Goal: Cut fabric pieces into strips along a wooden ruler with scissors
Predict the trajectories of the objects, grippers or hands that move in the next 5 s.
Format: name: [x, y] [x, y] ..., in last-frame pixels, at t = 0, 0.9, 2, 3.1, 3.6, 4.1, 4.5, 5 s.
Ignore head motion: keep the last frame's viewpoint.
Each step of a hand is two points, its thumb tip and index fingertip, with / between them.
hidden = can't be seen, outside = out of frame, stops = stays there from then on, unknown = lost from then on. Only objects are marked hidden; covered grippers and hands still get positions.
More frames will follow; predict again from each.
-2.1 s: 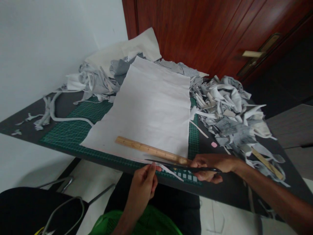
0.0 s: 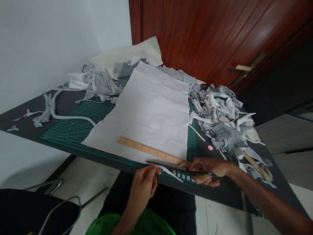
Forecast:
black scissors: [182, 169] [177, 169] [171, 167] [172, 165] [171, 164] [171, 164] stops
left hand: [158, 164]/[160, 174] [159, 165]/[159, 177] [159, 166]/[160, 178] [148, 160]/[148, 172] [148, 160]/[147, 174] stops
right hand: [196, 186]/[202, 181] [194, 180]/[196, 180] [188, 174]/[188, 179] [185, 174]/[189, 173] [185, 173]/[192, 169] [185, 174]/[192, 171] [183, 178]/[190, 176] [183, 180]/[190, 175]

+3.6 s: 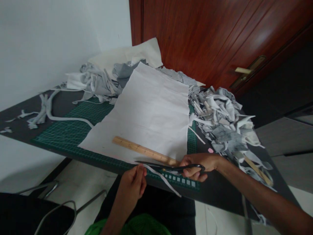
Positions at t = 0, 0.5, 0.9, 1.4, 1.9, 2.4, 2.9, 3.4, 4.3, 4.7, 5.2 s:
black scissors: [171, 168] [171, 168] [170, 169] [170, 170] [168, 169] [161, 169] [160, 170] [160, 170] [159, 169] [159, 169] [155, 168]
right hand: [186, 178]/[192, 173] [185, 179]/[192, 176] [183, 184]/[190, 180] [183, 185]/[191, 179] [183, 185]/[187, 179] [173, 182]/[182, 177] [174, 179]/[183, 177] [172, 179]/[182, 176] [168, 179]/[181, 175] [168, 181]/[179, 175] [165, 177]/[175, 174]

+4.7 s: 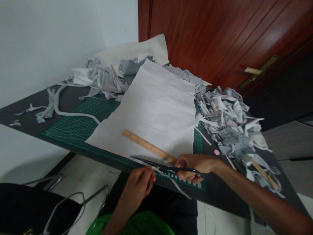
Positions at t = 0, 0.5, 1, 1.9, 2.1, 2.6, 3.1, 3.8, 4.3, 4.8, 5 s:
black scissors: [166, 168] [162, 167] [158, 165] [152, 164] [152, 164] [152, 163] [151, 164] [151, 164] [150, 164] [141, 161] [136, 159]
narrow white fabric strip: [168, 178] [168, 178] [164, 179] [162, 177] [162, 178] [162, 178] [161, 177] [160, 177] [160, 176] [158, 176] [157, 176]
left hand: [155, 167]/[154, 181] [155, 167]/[154, 182] [155, 169]/[154, 185] [155, 169]/[154, 187] [156, 169]/[154, 187] [156, 169]/[154, 186] [156, 169]/[155, 187] [155, 170]/[155, 187] [155, 171]/[155, 188] stops
right hand: [177, 181]/[186, 175] [174, 177]/[182, 174] [169, 172]/[175, 176] [160, 165]/[167, 176] [159, 167]/[167, 175] [159, 169]/[170, 174] [159, 173]/[172, 173] [158, 176]/[171, 170] [158, 179]/[170, 173] [145, 171]/[156, 174] [139, 167]/[151, 169]

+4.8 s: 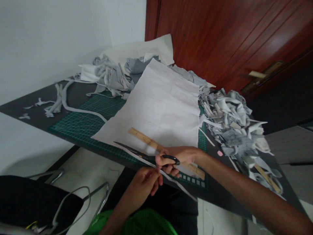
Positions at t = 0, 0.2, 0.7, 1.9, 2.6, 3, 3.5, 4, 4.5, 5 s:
black scissors: [148, 157] [143, 155] [139, 151] [138, 152] [138, 152] [136, 154] [127, 150] [124, 149] [121, 147] [121, 147]
narrow white fabric strip: [163, 173] [163, 173] [163, 174] [161, 172] [160, 171] [160, 171] [143, 164] [140, 162] stops
right hand: [153, 167]/[162, 170] [147, 163]/[157, 166] [138, 154]/[152, 165] [138, 162]/[157, 159] [138, 164]/[160, 160] [137, 165]/[158, 163] [123, 163]/[144, 162] unknown

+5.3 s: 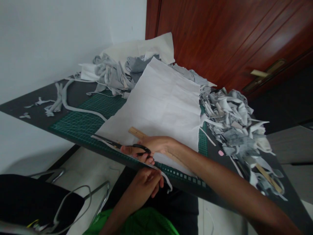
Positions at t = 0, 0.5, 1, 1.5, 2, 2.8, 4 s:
black scissors: [122, 147] [122, 148] [157, 132] [179, 123] [188, 124] [195, 127] [195, 127]
narrow white fabric strip: [142, 163] [142, 163] [142, 166] [176, 194] [187, 211] [167, 191] [217, 137]
left hand: [162, 171]/[161, 188] [162, 171]/[161, 188] [162, 172]/[162, 189] [190, 219]/outside outside [154, 166]/[157, 179] [183, 145]/[189, 138]

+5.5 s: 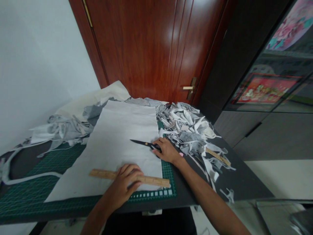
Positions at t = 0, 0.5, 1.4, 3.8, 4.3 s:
black scissors: [148, 144] [150, 144] [159, 141] [159, 141] hidden
wooden ruler: [130, 178] [128, 177] [112, 172] [152, 120] [172, 110]
large white fabric sheet: [120, 148] [120, 148] [120, 148] [125, 149] [151, 143]
left hand: [141, 181]/[144, 177] [141, 179]/[141, 177] [127, 168]/[127, 164] [91, 143]/[90, 144] [168, 150]/[170, 140]
right hand: [153, 151]/[153, 145] [158, 151]/[154, 143] [141, 169]/[140, 162] [165, 135]/[165, 134] [179, 130]/[178, 127]

